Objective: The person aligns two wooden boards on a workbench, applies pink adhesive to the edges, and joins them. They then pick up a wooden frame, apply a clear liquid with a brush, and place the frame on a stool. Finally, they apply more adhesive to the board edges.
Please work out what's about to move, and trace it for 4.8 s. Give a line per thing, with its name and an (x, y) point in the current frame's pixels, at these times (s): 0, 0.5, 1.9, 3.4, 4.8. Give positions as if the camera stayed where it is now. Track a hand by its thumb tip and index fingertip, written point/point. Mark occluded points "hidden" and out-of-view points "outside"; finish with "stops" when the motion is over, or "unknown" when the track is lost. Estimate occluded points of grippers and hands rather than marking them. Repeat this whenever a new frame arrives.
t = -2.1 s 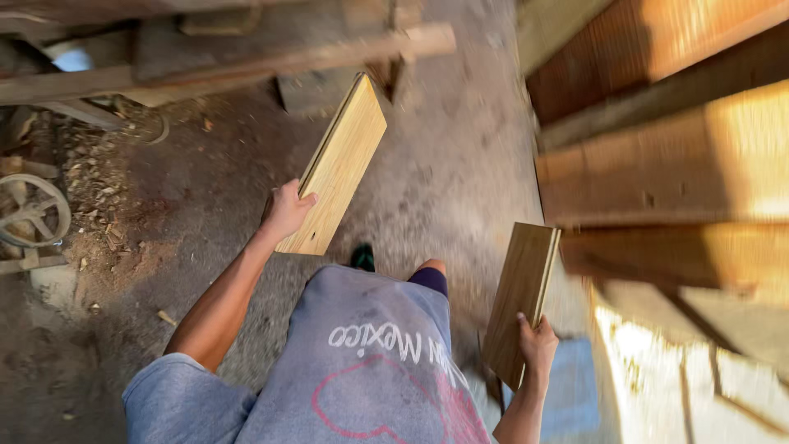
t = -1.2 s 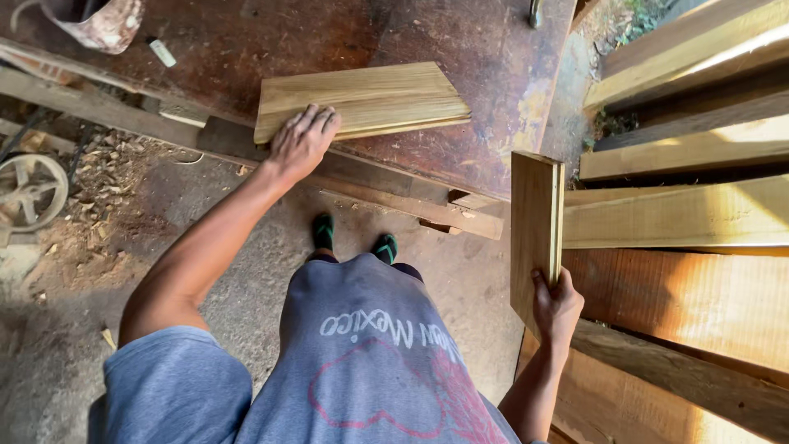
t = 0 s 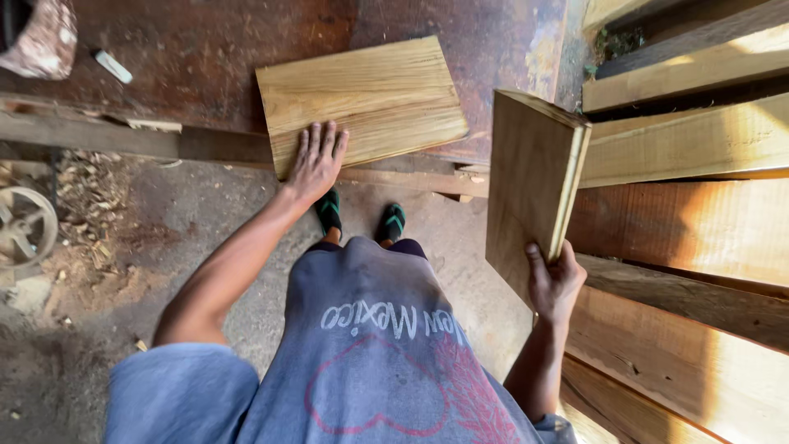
wide wooden board with dark knot: (362, 106) (349, 49) (404, 89) stops
narrow wooden board with pencil circle: (533, 197) (561, 237) (332, 200) (361, 168) (412, 169)
left hand: (336, 149)/(346, 121) (327, 66)/(322, 65) (313, 173)/(320, 177) (328, 179)/(332, 173) (372, 174)/(389, 180)
right hand: (530, 240)/(544, 234) (559, 267)/(569, 266) (420, 257)/(414, 200) (438, 180)/(437, 175) (447, 226)/(449, 209)

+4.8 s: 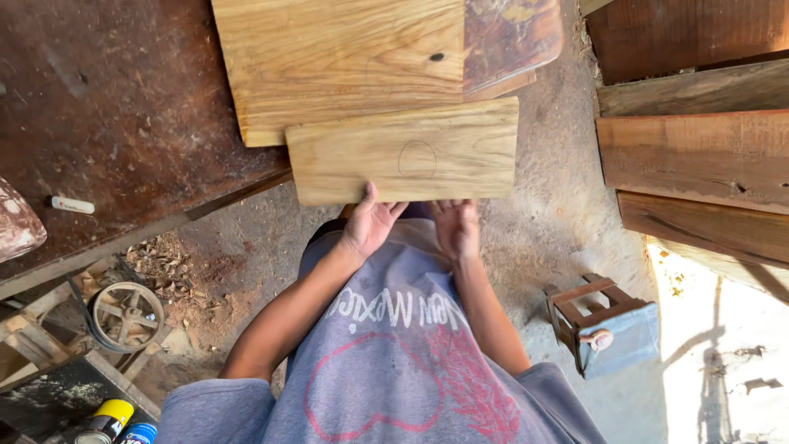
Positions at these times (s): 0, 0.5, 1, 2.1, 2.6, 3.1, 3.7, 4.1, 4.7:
wide wooden board with dark knot: (343, 52) (360, 56) hidden (318, 113) (318, 110) (337, 105) (337, 105) (336, 111) (336, 118)
narrow wooden board with pencil circle: (404, 153) (438, 143) (445, 178) (415, 182) (416, 178) (436, 198) (447, 200) (428, 186) (426, 176)
left hand: (366, 184)/(387, 173) (268, 18)/outside unknown
right hand: (471, 200)/(465, 174) (472, 159)/(466, 144) (472, 186)/(474, 173) (445, 186)/(447, 175) (448, 182)/(449, 172) (462, 201)/(460, 192) (475, 211)/(471, 199) (455, 190)/(456, 179) (452, 180)/(452, 171)

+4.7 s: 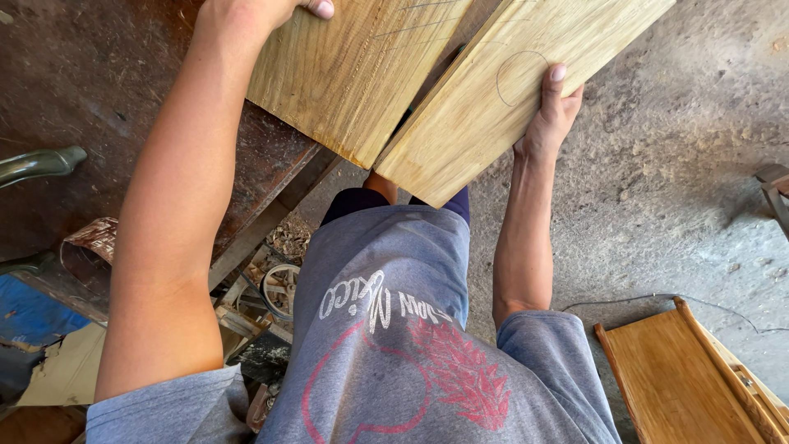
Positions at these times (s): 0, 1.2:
wide wooden board with dark knot: (364, 49) (380, 9)
right hand: (560, 72)/(560, 55) (557, 52)/(568, 36)

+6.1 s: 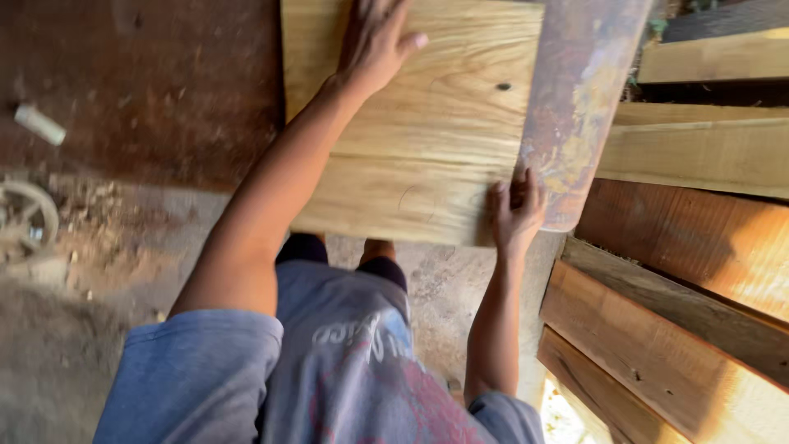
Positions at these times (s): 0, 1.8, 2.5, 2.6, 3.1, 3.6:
left hand: (423, 38)/outside (311, 167)/(291, 138) unknown
right hand: (502, 178)/(533, 164) (501, 168)/(512, 151) (457, 242)/(475, 237) (440, 232)/(454, 224) (426, 231)/(442, 223) (430, 234)/(439, 223)

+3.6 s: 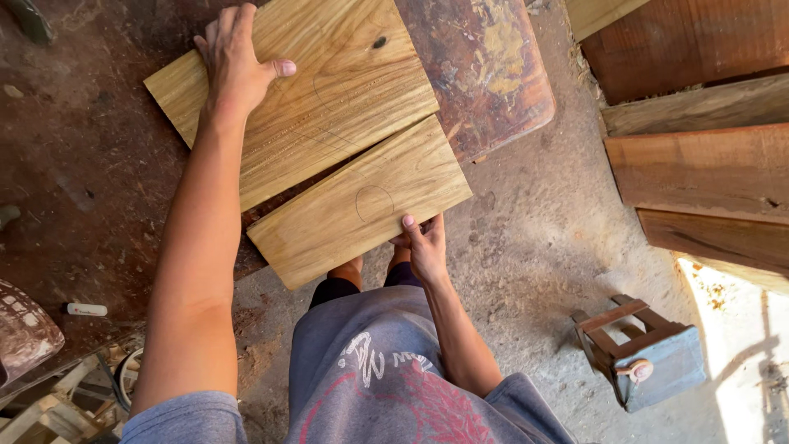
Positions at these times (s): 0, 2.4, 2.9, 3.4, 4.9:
wide wooden board with dark knot: (302, 92) hidden hidden (313, 113) (308, 110)
narrow wooden board with pencil circle: (362, 201) (371, 203) (373, 202) (380, 207) (373, 215)
right hand: (407, 215)/(416, 198) (421, 212)/(418, 201) (424, 209)/(422, 199) (532, 169)/(534, 155) (465, 118)/(453, 103)

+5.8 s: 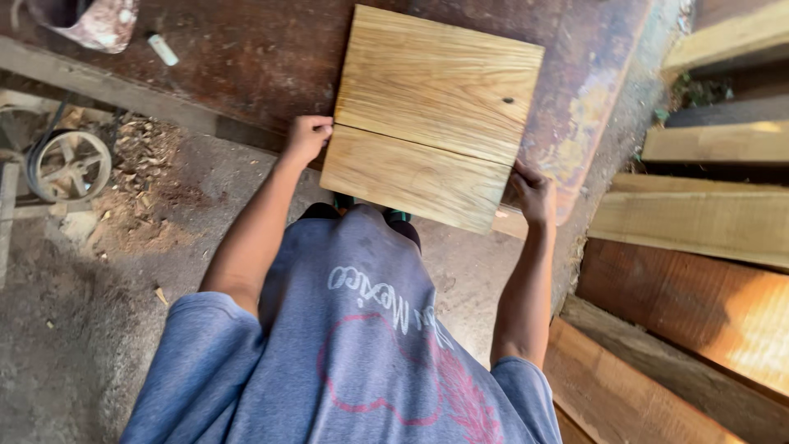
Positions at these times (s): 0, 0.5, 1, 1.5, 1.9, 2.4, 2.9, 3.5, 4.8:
wide wooden board with dark knot: (438, 84) (438, 82) (434, 83) (434, 87) (433, 89) (433, 92) (433, 92) (414, 101) (434, 65)
narrow wooden board with pencil circle: (415, 179) (413, 175) (411, 176) (409, 181) (408, 177) (410, 176) (411, 176) (426, 189) (482, 177)
left hand: (330, 127)/(331, 120) (339, 133)/(334, 117) (391, 82)/(383, 41) unknown
right hand: (513, 175)/(515, 158) (504, 173)/(513, 157) (487, 215)/(481, 229) (422, 209)/(426, 203) (420, 206)/(419, 203) (420, 203)/(416, 202) (420, 202)/(418, 200) (441, 205)/(451, 204) (478, 198)/(497, 189)

